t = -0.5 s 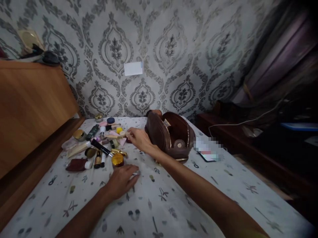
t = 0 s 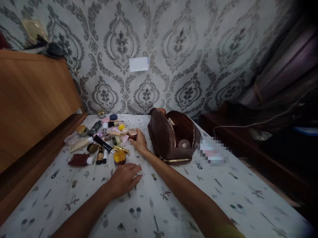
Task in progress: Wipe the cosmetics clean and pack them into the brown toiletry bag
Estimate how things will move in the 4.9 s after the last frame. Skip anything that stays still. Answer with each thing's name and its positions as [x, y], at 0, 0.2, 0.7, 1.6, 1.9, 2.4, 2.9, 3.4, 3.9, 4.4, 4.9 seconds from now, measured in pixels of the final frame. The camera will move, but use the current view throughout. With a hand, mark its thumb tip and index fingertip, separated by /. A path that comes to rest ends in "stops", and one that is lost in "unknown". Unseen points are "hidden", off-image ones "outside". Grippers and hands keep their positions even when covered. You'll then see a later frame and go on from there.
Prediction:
red cosmetic jar with rose-gold lid: [133, 134] [132, 134] [136, 137] [131, 165] [130, 164] [131, 165] [137, 167] [136, 176] [137, 168] [138, 168] [142, 163]
white cleaning wipe: [138, 175] hidden hidden [126, 157] [123, 161] [121, 160] [132, 167] [131, 174] [129, 162] [135, 165] [134, 165]
left hand: [140, 175]/[141, 173] [140, 175]/[140, 173] [140, 174]/[140, 173] [125, 153]/[130, 148] [123, 149]/[130, 151] [122, 150]/[126, 153] [129, 157]/[132, 161] [130, 160]/[135, 161] [130, 156]/[136, 156] [134, 162]/[140, 157] [138, 168]/[139, 152]
right hand: [130, 139]/[135, 129] [128, 138]/[133, 130] [129, 140]/[135, 133] [129, 167]/[131, 157] [132, 164]/[129, 158] [133, 163]/[130, 160] [137, 162]/[134, 158] [130, 173]/[131, 168] [139, 160]/[135, 162] [140, 160]/[137, 161] [144, 155]/[138, 158]

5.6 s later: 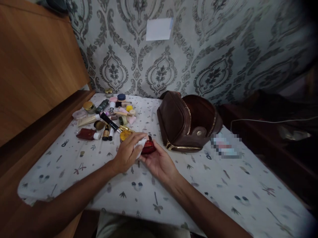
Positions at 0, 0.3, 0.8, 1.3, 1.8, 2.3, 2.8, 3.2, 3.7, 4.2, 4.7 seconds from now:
red cosmetic jar with rose-gold lid: [148, 145] [145, 149] [148, 145] [143, 152] [150, 148] [149, 147] [145, 148] [147, 149] [151, 148] stops
white cleaning wipe: [141, 145] [141, 145] [141, 145] [136, 142] [145, 150] [143, 145] [138, 143] [142, 145] [143, 145] [143, 142] [141, 142]
left hand: [142, 144]/[148, 135] [142, 143]/[146, 138] [141, 141]/[147, 135] [138, 136]/[141, 140] [145, 146]/[150, 140] [144, 144]/[148, 134] [140, 139]/[143, 134] [143, 142]/[147, 138] [145, 147]/[148, 136] [143, 144]/[148, 137] [141, 142]/[146, 138]
right hand: [151, 138]/[146, 139] [149, 142]/[142, 142] [151, 138]/[146, 139] [145, 143]/[142, 145] [151, 137]/[146, 141] [151, 137]/[146, 142] [148, 139]/[143, 143] [150, 138]/[143, 143] [154, 136]/[147, 140] stops

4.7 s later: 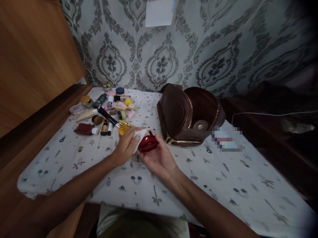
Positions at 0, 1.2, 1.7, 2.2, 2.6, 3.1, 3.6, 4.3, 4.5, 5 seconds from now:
red cosmetic jar with rose-gold lid: [148, 141] [149, 140] [150, 138] [153, 139] [150, 139] [149, 138] [148, 136] [149, 133] [147, 134] [153, 136]
left hand: [140, 136]/[145, 132] [140, 135]/[145, 131] [140, 135]/[142, 132] [143, 139]/[143, 138] [140, 137]/[140, 135] [138, 133]/[137, 133] [140, 136]/[138, 136] [140, 136]/[139, 136] [144, 141]/[144, 141] [140, 139]/[142, 138]
right hand: [152, 132]/[148, 134] [153, 131]/[148, 133] [154, 132]/[149, 130] [156, 130]/[150, 132] [155, 131]/[150, 131] [155, 129]/[150, 130] [154, 131]/[147, 131] [152, 133]/[154, 131] [151, 132]/[151, 132] [157, 128]/[149, 139]

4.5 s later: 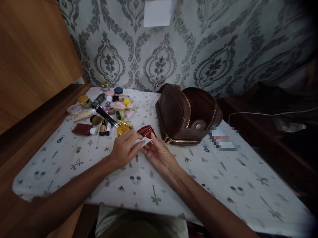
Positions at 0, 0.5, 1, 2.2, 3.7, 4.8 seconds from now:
red cosmetic jar with rose-gold lid: [146, 134] [152, 136] [141, 142] [146, 145] [138, 145] [140, 153]
white cleaning wipe: [142, 142] [136, 142] [129, 144] [139, 142] [131, 146] [131, 159]
left hand: [143, 141]/[143, 141] [138, 139]/[140, 138] [136, 131]/[135, 130] [147, 149]/[150, 133] [134, 130]/[140, 135] [137, 136]/[140, 137]
right hand: [150, 132]/[149, 131] [156, 128]/[148, 139] [145, 140]/[143, 136] [151, 133]/[143, 130] [133, 153]/[137, 135] [134, 159]/[133, 147]

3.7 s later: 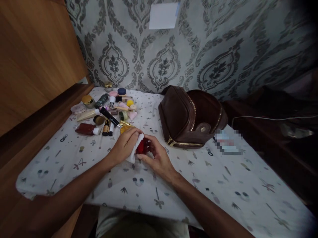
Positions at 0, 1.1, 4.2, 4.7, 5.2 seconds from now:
red cosmetic jar with rose-gold lid: [142, 146] [143, 155] hidden hidden hidden
white cleaning wipe: [135, 147] [135, 161] hidden hidden hidden
left hand: [139, 131]/[144, 137] [142, 137]/[144, 139] unknown
right hand: [137, 155]/[141, 136] [137, 160]/[137, 148] [169, 105]/[168, 103] [176, 106]/[175, 105] [205, 96]/[198, 100]

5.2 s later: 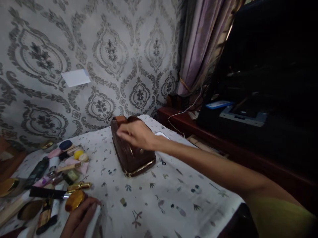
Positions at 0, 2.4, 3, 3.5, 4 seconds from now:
white cleaning wipe: hidden hidden hidden [129, 202] [102, 206]

